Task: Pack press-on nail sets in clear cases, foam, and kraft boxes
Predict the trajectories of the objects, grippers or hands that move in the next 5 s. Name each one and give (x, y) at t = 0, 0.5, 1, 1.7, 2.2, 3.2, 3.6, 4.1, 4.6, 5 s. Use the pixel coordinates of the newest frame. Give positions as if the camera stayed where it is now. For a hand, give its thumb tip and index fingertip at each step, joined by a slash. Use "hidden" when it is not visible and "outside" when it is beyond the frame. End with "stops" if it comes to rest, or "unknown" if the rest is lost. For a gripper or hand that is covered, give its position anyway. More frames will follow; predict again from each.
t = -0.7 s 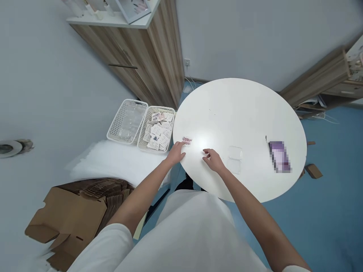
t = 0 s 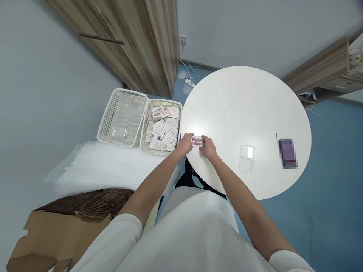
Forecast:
clear plastic hinged case: (246, 159) (246, 159) (246, 159) (246, 159) (244, 160) (254, 180) (253, 182) (250, 175) (243, 170) (219, 158)
card of pink press-on nails: (197, 141) (202, 147) (245, 165) (246, 165) (243, 167) (252, 187) (253, 184) (250, 175) (243, 171) (219, 159)
left hand: (192, 147)/(194, 136) (197, 152)/(199, 139) (239, 171)/(241, 158) (239, 171)/(241, 157) (236, 170)/(238, 164) (243, 187)/(240, 177) (246, 181)/(244, 177) (247, 181)/(238, 173) (240, 178)/(233, 170) (215, 164)/(210, 158)
right hand: (201, 148)/(202, 137) (206, 153)/(208, 140) (246, 172)/(249, 159) (248, 172)/(250, 159) (250, 171)/(247, 160) (267, 184)/(261, 175) (267, 182)/(260, 175) (262, 179)/(255, 168) (251, 175)/(246, 168) (227, 162)/(225, 155)

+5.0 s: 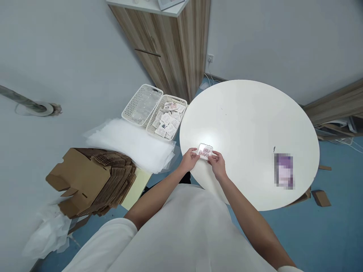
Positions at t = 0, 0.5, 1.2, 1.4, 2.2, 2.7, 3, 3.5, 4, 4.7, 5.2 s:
clear plastic hinged case: (205, 152) (191, 134) stops
card of pink press-on nails: (205, 153) (199, 143) (191, 132) stops
white foam sheet: hidden hidden hidden (130, 144) (124, 147) (153, 156) (185, 168) (228, 163) (232, 159) (231, 156) (231, 156)
left hand: (200, 156)/(198, 150) (190, 138)/(187, 132) (174, 167)/(174, 161) (160, 168)/(158, 162) (143, 161)/(148, 159) (145, 152)/(142, 149) (179, 156)/(176, 140) (220, 150)/(216, 132) (220, 159)/(217, 146) (220, 170)/(219, 158) (188, 139)/(183, 130)

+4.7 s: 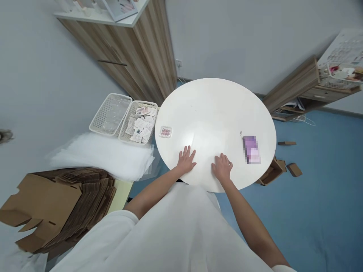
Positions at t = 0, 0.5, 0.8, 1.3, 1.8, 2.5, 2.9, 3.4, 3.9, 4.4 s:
clear plastic hinged case: (166, 132) (166, 132) (167, 132) (197, 144) (207, 156) (208, 158) (208, 158) (208, 158) (208, 158) (208, 165)
card of pink press-on nails: (166, 132) (166, 132) (177, 137) (197, 144) (208, 156) hidden hidden hidden hidden hidden
white foam sheet: (205, 153) (205, 153) (205, 153) (205, 153) (205, 153) (206, 149) (206, 149) (207, 146) (209, 146) (207, 152)
left hand: (198, 162)/(196, 151) (164, 140)/(158, 132) (164, 140)/(163, 132) (189, 149)/(193, 144) (199, 161)/(203, 158) (196, 170)/(196, 167) (195, 161)/(195, 163) (196, 159)/(199, 156) (203, 167)/(205, 161) (203, 168)/(203, 165)
right hand: (214, 164)/(215, 157) (174, 141)/(175, 136) (168, 139)/(171, 134) (201, 153)/(202, 147) (213, 165)/(211, 158) (213, 169)/(212, 170) (217, 167)/(215, 169) (215, 163)/(214, 158) (210, 167)/(209, 162) (210, 169)/(209, 167)

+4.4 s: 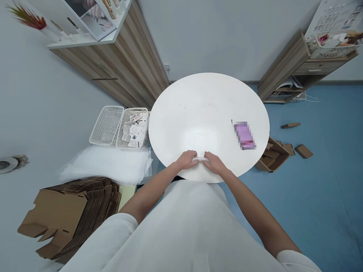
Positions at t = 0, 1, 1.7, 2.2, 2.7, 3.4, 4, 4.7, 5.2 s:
white foam sheet: (201, 146) (202, 145) (197, 147) (196, 147) (183, 148) (187, 147) (186, 147) (186, 150) (187, 151)
left hand: (198, 162)/(197, 159) (194, 153)/(194, 146) (194, 160)/(201, 155) (192, 169)/(200, 160) (179, 158)/(171, 152) (184, 157)/(184, 157) (182, 161)/(185, 155) (184, 165)/(187, 153) (183, 155)/(183, 152)
right hand: (204, 162)/(204, 160) (212, 149)/(215, 144) (205, 152)/(207, 154) (202, 157)/(202, 152) (189, 160)/(190, 151) (187, 159)/(188, 151) (190, 155)/(190, 152) (188, 165)/(186, 153) (190, 153)/(191, 156)

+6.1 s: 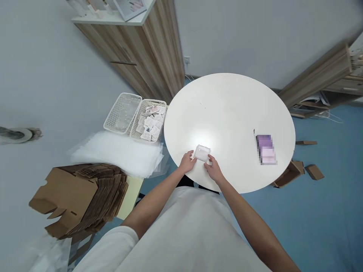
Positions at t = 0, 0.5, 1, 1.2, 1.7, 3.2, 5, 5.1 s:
white foam sheet: (202, 153) (180, 135) (175, 124) stops
kraft cardboard box blank: (64, 196) (64, 196) (64, 196) (64, 196) (64, 196) (63, 203) (44, 206) (44, 206)
left hand: (196, 159)/(193, 152) (177, 142)/(175, 136) (171, 134)/(169, 126) (171, 134)/(169, 126) (174, 140)/(168, 131) (87, 208)/(84, 204) (70, 217)/(76, 209) (70, 218)/(75, 210)
right hand: (205, 164)/(208, 155) (181, 144)/(185, 137) (176, 133)/(180, 127) (176, 133)/(180, 127) (185, 146)/(187, 141) (89, 183)/(84, 176) (64, 186)/(69, 173) (65, 184)/(68, 175)

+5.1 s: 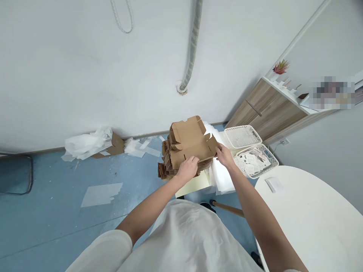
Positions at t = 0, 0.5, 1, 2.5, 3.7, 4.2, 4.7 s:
kraft cardboard box blank: (192, 143) (208, 141) (274, 179) (304, 250) (294, 244) (291, 239) (295, 244)
left hand: (197, 165)/(199, 162) (188, 150)/(182, 142) (244, 171)/(243, 171) (281, 254)/(285, 249) (274, 245)/(297, 240) (267, 228)/(267, 215) (284, 234)/(281, 229)
right hand: (216, 148)/(215, 143) (234, 150)/(234, 144) (309, 216)/(297, 210) outside outside/(316, 260) (292, 271)/(307, 254) (290, 268)/(303, 251)

